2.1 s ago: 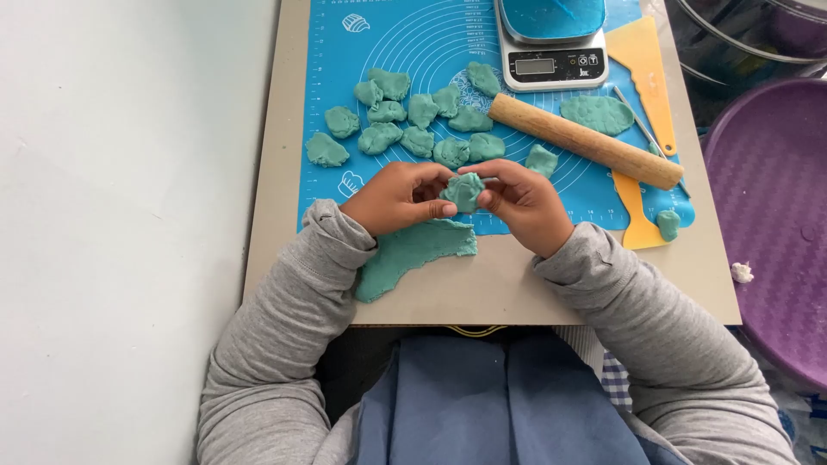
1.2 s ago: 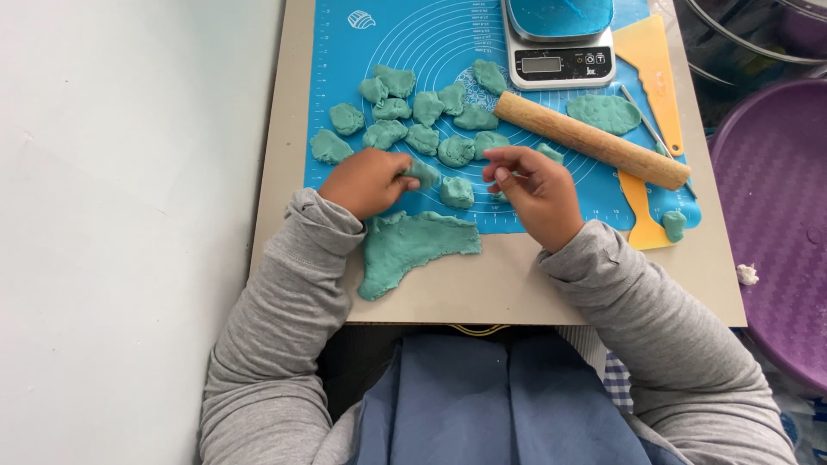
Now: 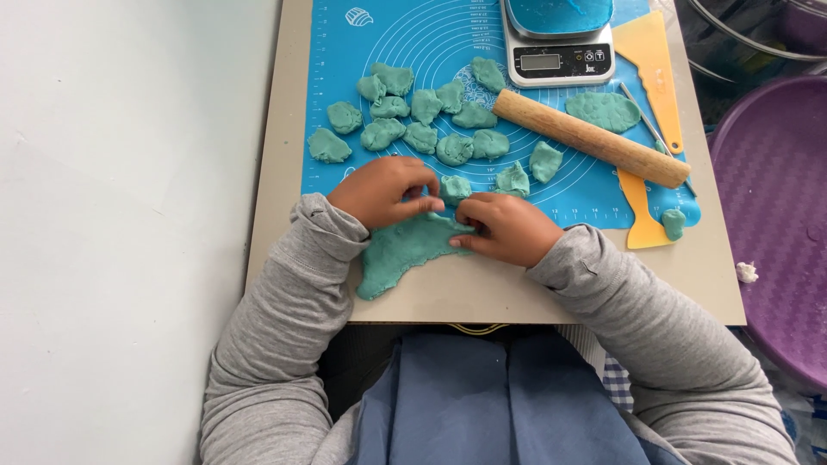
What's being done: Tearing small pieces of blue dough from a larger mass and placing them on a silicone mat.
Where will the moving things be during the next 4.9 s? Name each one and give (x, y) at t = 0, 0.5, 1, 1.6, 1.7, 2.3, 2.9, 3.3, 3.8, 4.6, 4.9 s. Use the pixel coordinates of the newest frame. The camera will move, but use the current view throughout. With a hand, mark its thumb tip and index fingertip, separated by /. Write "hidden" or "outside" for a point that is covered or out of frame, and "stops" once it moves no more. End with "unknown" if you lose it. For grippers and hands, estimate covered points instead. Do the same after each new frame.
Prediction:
large flat sheet of blue dough: (410, 247) (404, 253) (405, 253) (406, 253) (405, 254) (409, 256) (409, 253) (416, 253) (416, 251) (416, 249) (438, 254)
small folded piece of blue dough: hidden hidden hidden hidden hidden hidden (524, 152) (495, 182) (479, 201) (472, 203) (463, 203)
left hand: (438, 203)/(433, 198) (437, 239)/(437, 220) (442, 244)/(425, 226) (432, 251)/(423, 232) (434, 245)/(424, 234) (437, 243)/(430, 243) (443, 247)/(449, 229) (454, 228)/(463, 209) (437, 209)/(455, 205) (397, 225)/(398, 216) (451, 218)/(447, 209)
right hand: (455, 242)/(464, 226) (437, 237)/(440, 204) (441, 234)/(430, 205) (433, 236)/(431, 208) (436, 231)/(436, 215) (472, 220)/(468, 210) (530, 156)/(521, 114) (506, 178)/(497, 162) (494, 202)/(482, 187) (470, 212)/(466, 194) (449, 250)/(453, 180)

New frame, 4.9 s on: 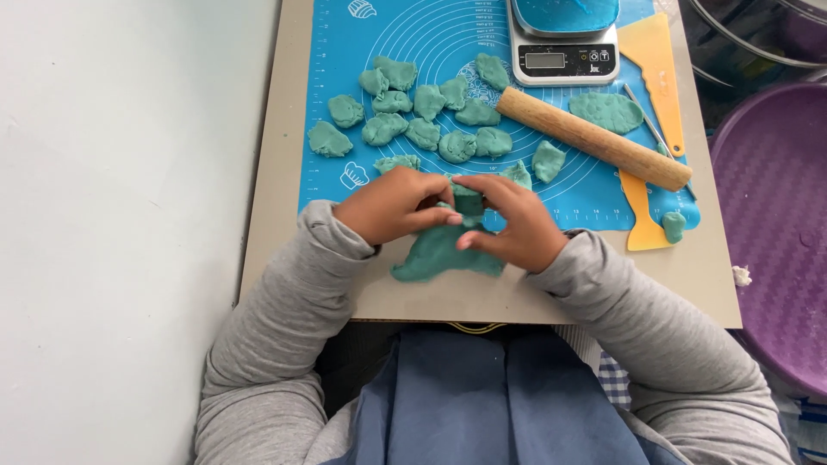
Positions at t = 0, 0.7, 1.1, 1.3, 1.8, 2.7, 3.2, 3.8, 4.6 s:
large flat sheet of blue dough: (442, 252) (457, 255) (466, 243) (471, 237) (459, 247) (442, 256) stops
small folded piece of blue dough: (468, 201) hidden hidden hidden (575, 142) (522, 179) (484, 197) (469, 185) (438, 173)
left hand: (456, 217)/(451, 207) (454, 257)/(445, 215) (442, 239)/(436, 238) (442, 240)/(440, 241) (434, 257)/(419, 254) (446, 210)/(433, 217) (466, 194)/(475, 171) (463, 176)/(460, 180) (434, 160)/(457, 157)
right hand: (453, 249)/(458, 178) (457, 218)/(447, 210) (486, 184)/(471, 188) (500, 166)/(488, 174) (597, 115)/(595, 121) (523, 171)/(517, 163) (482, 200)/(476, 176) (486, 194)/(479, 161) (476, 191)/(483, 193)

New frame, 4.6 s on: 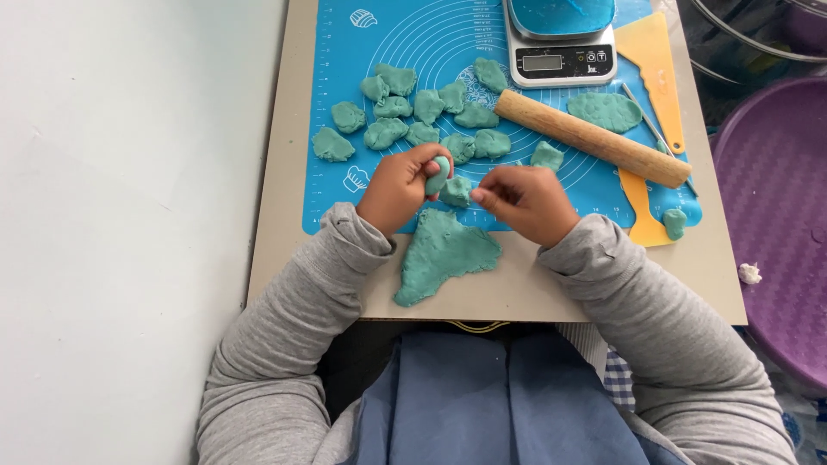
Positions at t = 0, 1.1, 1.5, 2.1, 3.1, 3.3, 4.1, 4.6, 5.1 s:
small folded piece of blue dough: (437, 174) (394, 212) (410, 202) (437, 234) (446, 190) (448, 190) (371, 195) (349, 185) (349, 185)
left hand: (433, 162)/(455, 159) (391, 231)/(404, 190) (419, 220)/(422, 203) (444, 242)/(448, 230) (469, 206)/(469, 181) (468, 203)/(470, 180) (384, 190)/(384, 178) (378, 135)/(374, 145) (427, 184)/(424, 184)
right hand: (474, 191)/(481, 193) (474, 220)/(483, 219) (473, 255)/(479, 230) (518, 251)/(509, 247) (470, 200)/(463, 205) (477, 191)/(471, 184) (502, 167)/(495, 169) (498, 174)/(502, 190) (464, 278)/(478, 238)

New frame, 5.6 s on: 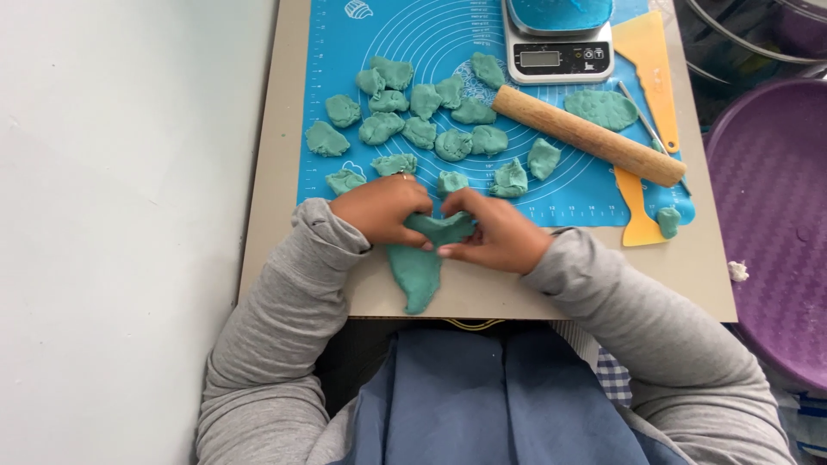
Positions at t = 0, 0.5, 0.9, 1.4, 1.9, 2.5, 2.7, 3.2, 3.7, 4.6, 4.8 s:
large flat sheet of blue dough: (424, 256) (419, 267) (431, 254) (429, 237) (430, 246) (445, 234) (452, 227) (463, 216) (449, 218) (435, 236) (440, 240)
left hand: (426, 247)/(423, 223) (423, 249)/(423, 245) (424, 231)/(416, 236) (427, 219)/(413, 224) (435, 225)/(421, 227) (429, 223)/(408, 231) (412, 220)/(389, 229) (405, 220)/(381, 230) (411, 207)/(405, 218) (439, 251)/(434, 232) (435, 252)/(423, 249)
right hand: (439, 256)/(443, 211) (432, 244)/(447, 242) (460, 222)/(474, 231) (463, 231)/(457, 188) (450, 232)/(452, 220) (494, 214)/(485, 202) (504, 198)/(499, 190) (532, 168)/(531, 161) (518, 190)/(510, 176) (447, 248)/(451, 233) (461, 246)/(460, 236)

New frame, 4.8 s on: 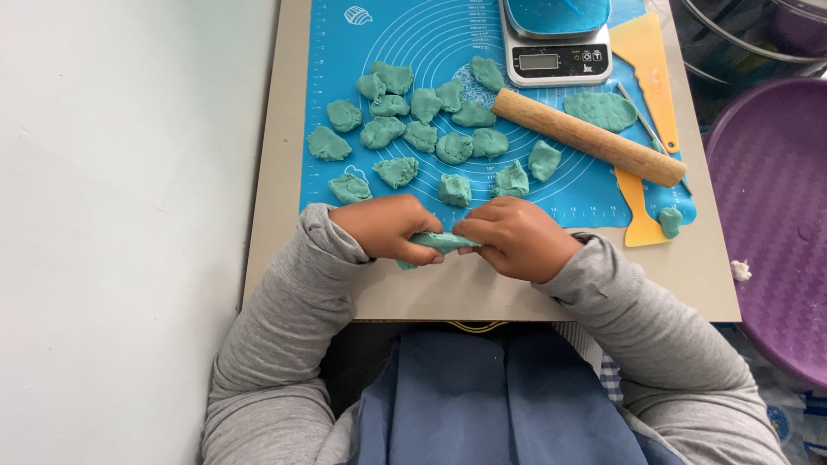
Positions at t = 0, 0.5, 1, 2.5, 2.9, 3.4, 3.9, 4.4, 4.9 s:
large flat sheet of blue dough: (443, 243) (521, 205) (504, 229) (497, 239) (498, 239) (500, 230) (512, 199) (515, 190) (492, 216)
small lump of blue dough: hidden (334, 223) (424, 166) (419, 210) (415, 212) stops
left hand: (438, 256)/(426, 253) (360, 229)/(346, 239) (428, 190)/(434, 159) (424, 222)/(430, 187) (421, 223)/(419, 173) (414, 174)/(408, 160) (482, 246)/(480, 200) (510, 184)/(521, 199) (514, 224)/(482, 226)
right hand: (464, 249)/(462, 239) (538, 218)/(532, 201) (495, 214)/(478, 188) (485, 222)/(467, 208) (487, 221)/(469, 208) (494, 212)/(481, 192) (522, 176)/(527, 157) (582, 146)/(544, 136) (505, 230)/(505, 232)

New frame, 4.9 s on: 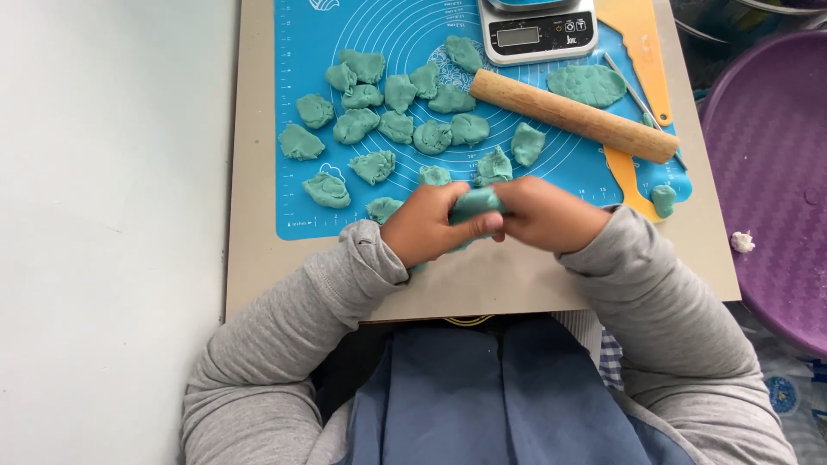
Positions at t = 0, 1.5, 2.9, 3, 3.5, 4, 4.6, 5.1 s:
large flat sheet of blue dough: (474, 207) (478, 248) (476, 245) (476, 246) (475, 245) (476, 240) (477, 234) (482, 226)
small lump of blue dough: hidden (535, 144) (517, 136) (522, 141) (580, 137) (579, 228) (578, 223) (562, 153)
left hand: (497, 216)/(465, 218) (495, 250)/(465, 256) (489, 251)/(466, 248) (488, 253)/(467, 249) (487, 252)/(471, 250) (489, 242)/(455, 241) (487, 234)/(453, 237) (479, 232)/(493, 220)
right hand: (490, 220)/(490, 222) (536, 162)/(516, 109) (527, 143)/(512, 100) (531, 140)/(513, 106) (574, 109)/(582, 113) (629, 73)/(617, 76) (570, 248)/(563, 228) (556, 138)/(557, 120)

